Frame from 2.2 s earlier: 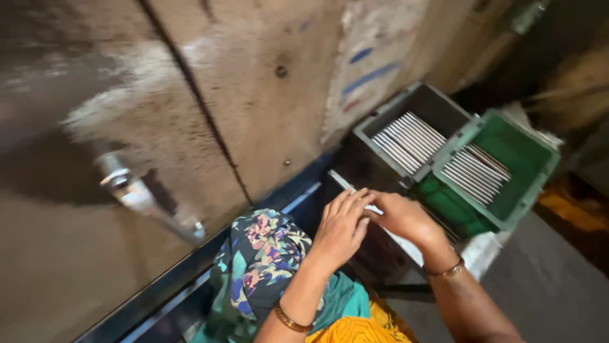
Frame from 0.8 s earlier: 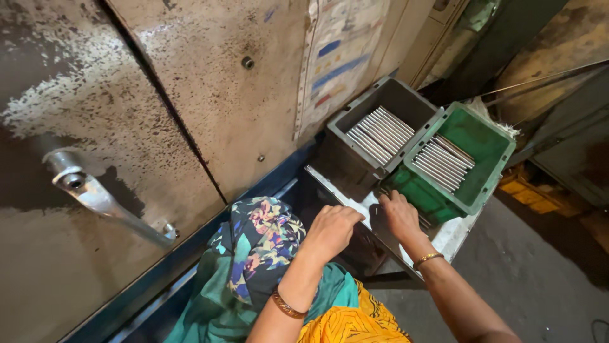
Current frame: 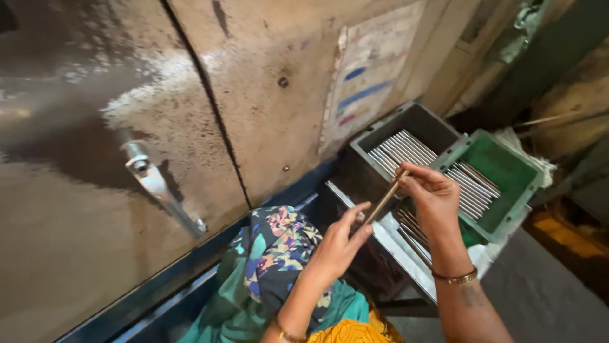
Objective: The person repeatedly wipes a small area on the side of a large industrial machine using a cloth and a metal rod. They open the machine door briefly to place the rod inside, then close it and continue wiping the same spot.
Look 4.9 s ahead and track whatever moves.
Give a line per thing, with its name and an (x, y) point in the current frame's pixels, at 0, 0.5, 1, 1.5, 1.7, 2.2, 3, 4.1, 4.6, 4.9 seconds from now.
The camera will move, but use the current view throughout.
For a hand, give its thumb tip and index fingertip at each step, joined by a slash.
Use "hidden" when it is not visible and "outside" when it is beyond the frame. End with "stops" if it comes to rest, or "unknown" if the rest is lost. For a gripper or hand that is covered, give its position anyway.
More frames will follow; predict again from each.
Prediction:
steel rod: (383, 202) (294, 222) (210, 255) (140, 79) (174, 126) (195, 119) (173, 131) (102, 146) (108, 140) (123, 142)
left hand: (369, 229)/(366, 206) (300, 275)/(301, 254) (255, 323)/(249, 296) (169, 202)/(119, 170) (168, 201)/(144, 156) (183, 203)/(160, 161) (183, 204)/(164, 166) (194, 195)/(170, 168) stops
right hand: (403, 180)/(403, 167) (307, 188)/(296, 165) (203, 251)/(149, 218) (69, 60)/(70, 6) (135, 96)/(131, 69) (187, 94)/(179, 86) (163, 110)/(181, 87) (59, 134)/(93, 120) (71, 115)/(102, 107) (90, 111)/(117, 107)

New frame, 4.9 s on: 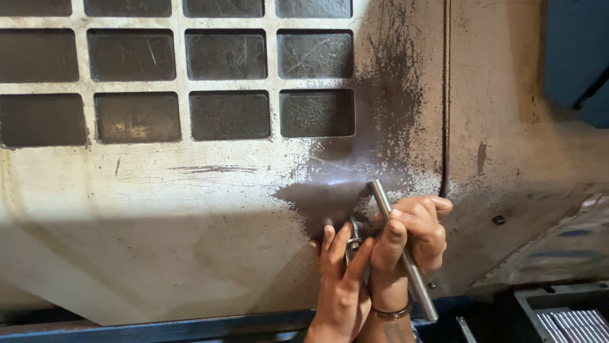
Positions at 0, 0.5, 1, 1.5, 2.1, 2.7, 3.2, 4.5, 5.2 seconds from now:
steel rod: (402, 251) (410, 248) (421, 256) (443, 260) (461, 261) (473, 263) (476, 256) (480, 262) (491, 260)
right hand: (396, 222)/(403, 216) (410, 212)/(411, 214) (423, 220)/(422, 221) (450, 219)/(446, 223) (465, 219)/(456, 223) (475, 215)/(464, 221) (473, 210)/(465, 219) (476, 212)/(467, 220) (491, 206)/(476, 221)

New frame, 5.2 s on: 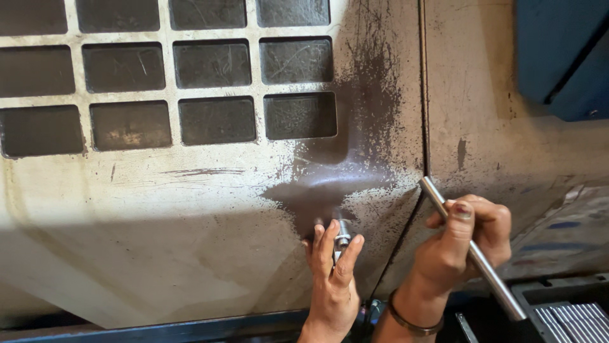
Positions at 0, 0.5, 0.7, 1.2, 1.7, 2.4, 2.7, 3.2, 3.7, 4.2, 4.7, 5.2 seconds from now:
steel rod: (471, 249) (482, 246) (492, 253) (487, 247) (491, 255) (475, 261) (456, 252) (450, 249) (437, 239) (422, 238) (422, 241) (424, 243)
left hand: (346, 263)/(360, 241) (344, 264)/(358, 240) (343, 264)/(359, 241) (342, 264)/(358, 242) (344, 263)/(358, 241) (347, 267)/(359, 242) (353, 265)/(357, 241) (349, 266)/(356, 241) (358, 238)/(377, 208) (364, 228)/(380, 193) (364, 231)/(381, 197) (364, 234)/(382, 198)
right hand: (470, 197)/(457, 212) (478, 197)/(464, 210) (495, 201)/(479, 213) (485, 198)/(471, 211) (489, 201)/(476, 215) (467, 206)/(459, 216) (439, 202)/(433, 217) (436, 199)/(430, 209) (432, 196)/(428, 203) (429, 206)/(428, 206) (429, 211)/(428, 211) (431, 211)/(430, 210)

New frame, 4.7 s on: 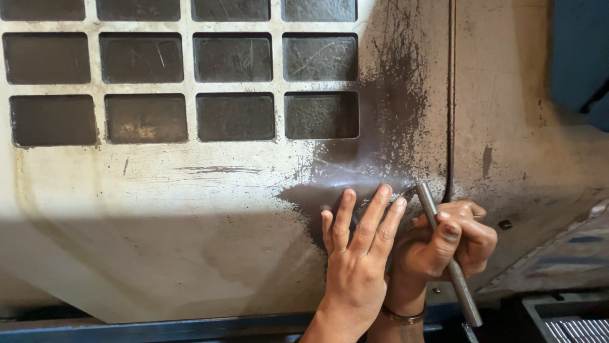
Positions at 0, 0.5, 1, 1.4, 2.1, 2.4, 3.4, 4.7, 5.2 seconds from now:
left hand: (383, 239)/(403, 204) (382, 242)/(404, 206) (385, 241)/(406, 207) (388, 244)/(407, 209) (378, 249)/(408, 223) (384, 250)/(411, 227) (381, 249)/(407, 229) (380, 252)/(404, 234) (380, 253)/(405, 234)

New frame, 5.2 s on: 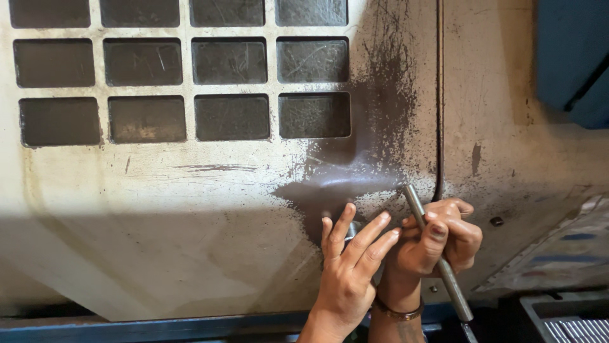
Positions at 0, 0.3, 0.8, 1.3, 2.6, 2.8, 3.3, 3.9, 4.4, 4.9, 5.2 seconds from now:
steel rod: (438, 252) (438, 252) (437, 253) (438, 253) (438, 253) (439, 253) (438, 253) (433, 250) (421, 258) (395, 278) (397, 281)
left hand: (372, 251)/(395, 233) (371, 252)/(395, 234) (371, 252)/(395, 235) (371, 253)/(395, 236) (370, 252)/(393, 237) (370, 253)/(393, 237) (369, 254)/(392, 240) (374, 256)/(390, 242) (367, 257)/(386, 240) (385, 264)/(387, 249) (381, 268)/(384, 258)
right hand: (444, 221)/(439, 221) (445, 223)/(440, 221) (446, 222)/(440, 221) (446, 221)/(440, 218) (447, 221)/(439, 218) (446, 222)/(441, 219) (446, 220)/(439, 219) (434, 215)/(434, 218) (416, 230)/(416, 229) (383, 270)/(377, 236) (391, 267)/(384, 241)

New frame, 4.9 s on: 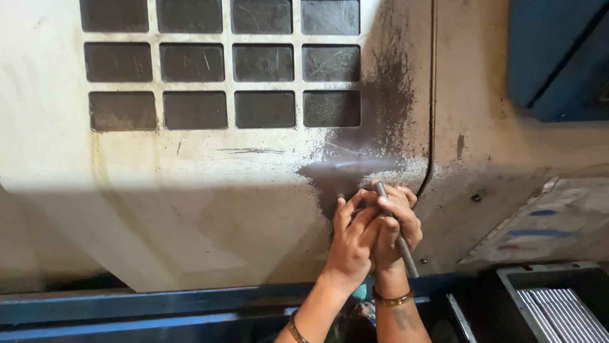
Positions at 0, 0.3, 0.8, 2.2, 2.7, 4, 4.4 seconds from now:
steel rod: (397, 230) (396, 238) (396, 241) stops
left hand: (386, 229)/(388, 216) (382, 233)/(385, 225) (379, 234)/(383, 229) stops
right hand: (388, 223)/(382, 201) (392, 226)/(386, 208) (392, 228)/(386, 212) stops

